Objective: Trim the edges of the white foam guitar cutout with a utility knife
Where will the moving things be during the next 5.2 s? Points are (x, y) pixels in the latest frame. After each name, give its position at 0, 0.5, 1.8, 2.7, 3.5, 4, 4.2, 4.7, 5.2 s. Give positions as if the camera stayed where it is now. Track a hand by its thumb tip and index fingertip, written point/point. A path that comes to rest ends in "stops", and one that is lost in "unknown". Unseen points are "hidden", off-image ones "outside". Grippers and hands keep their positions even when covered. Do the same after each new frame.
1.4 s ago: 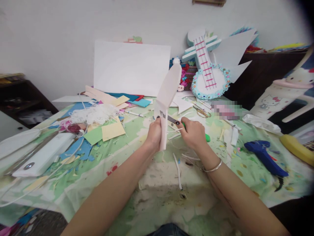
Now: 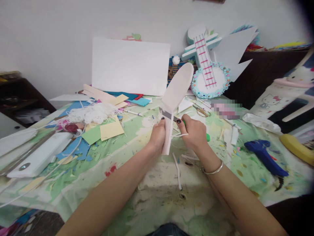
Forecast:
white foam guitar cutout: (174, 98) (173, 98) (165, 96) (161, 88) (174, 96) (182, 102) (187, 104) (186, 99) (184, 93)
green utility knife: (183, 123) (185, 122) (179, 126) (200, 114) (196, 116) (213, 116) (219, 116) (218, 123) (210, 125)
left hand: (167, 119)/(168, 127) (165, 119)/(168, 126) (158, 115)/(161, 122) (153, 108)/(153, 119) unknown
right hand: (178, 120)/(181, 124) (180, 119)/(184, 123) (173, 126)/(175, 130) (188, 113)/(188, 114) (187, 115)/(186, 111) unknown

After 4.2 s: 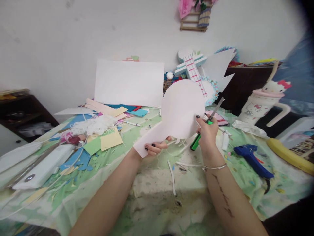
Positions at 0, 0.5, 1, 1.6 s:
white foam guitar cutout: (178, 115) (177, 111) (174, 106) (169, 176)
green utility knife: (207, 125) (206, 130) (200, 133) (185, 124)
left hand: (163, 136)/(169, 138) (150, 127)/(154, 122) (152, 120)/(148, 117) (159, 120)/(163, 129)
right hand: (197, 116)/(206, 115) (200, 118)/(207, 121) (193, 119)/(200, 122) (187, 121)/(179, 125)

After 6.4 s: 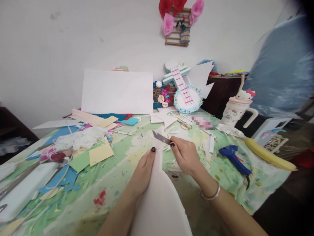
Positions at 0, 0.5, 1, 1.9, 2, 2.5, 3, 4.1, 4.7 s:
white foam guitar cutout: hidden hidden (157, 183) (149, 127) (149, 127) (149, 125) (150, 121) stops
green utility knife: (173, 144) (170, 146) (176, 141) (186, 133) (186, 133) (187, 133) (188, 133) stops

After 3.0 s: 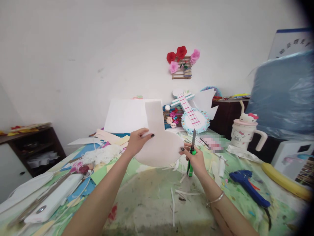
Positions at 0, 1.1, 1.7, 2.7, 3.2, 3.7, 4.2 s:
white foam guitar cutout: (158, 141) (158, 142) (158, 143) (155, 149) (153, 149) (154, 147) (156, 152)
left hand: (153, 134)/(151, 135) (146, 143)/(144, 140) (145, 140)/(145, 136) (145, 139)/(145, 138) (141, 144)/(141, 142) (142, 146)/(142, 144) (147, 157)/(149, 155)

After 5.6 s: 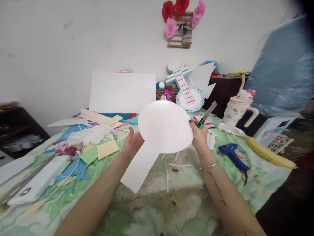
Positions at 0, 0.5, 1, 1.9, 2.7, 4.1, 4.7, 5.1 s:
white foam guitar cutout: (160, 134) (159, 133) (159, 145) (152, 182) (150, 183) (150, 186) (152, 187) (153, 186)
green utility knife: (201, 123) (197, 125) (196, 127) (173, 170) (174, 200) (187, 191) (190, 196) (190, 193)
left hand: (132, 126)/(152, 130) (152, 137)/(152, 133) (138, 127)/(133, 122) (146, 113)/(140, 128) (147, 114)/(140, 128) (149, 118)/(140, 133) (152, 120)/(144, 136) (154, 122)/(147, 137)
right hand: (190, 121)/(191, 119) (188, 122)/(188, 119) (183, 127)/(182, 120) (169, 183)/(160, 157) (169, 217)/(166, 187) (183, 196)/(169, 173) (182, 202)/(170, 176) (184, 199)/(171, 173)

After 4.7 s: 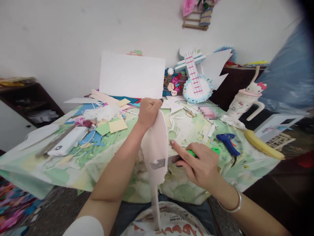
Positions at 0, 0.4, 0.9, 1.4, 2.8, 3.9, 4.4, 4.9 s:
white foam guitar cutout: (155, 151) (157, 151) (155, 151) (157, 152) (159, 154) (158, 156) stops
green utility knife: (184, 156) (184, 154) (182, 155) (187, 156) (182, 155) (187, 153) (183, 154) (191, 152)
left hand: (160, 101)/(152, 113) (162, 102)/(154, 114) (162, 102)/(153, 115) (163, 103)/(155, 114) (165, 104)/(156, 115) stops
right hand: (177, 161)/(171, 142) (179, 158)/(171, 141) (177, 160)/(170, 140) (181, 161)/(175, 142) (177, 159)/(172, 140) (183, 157)/(176, 138) (178, 158)/(173, 140) (186, 155)/(179, 139)

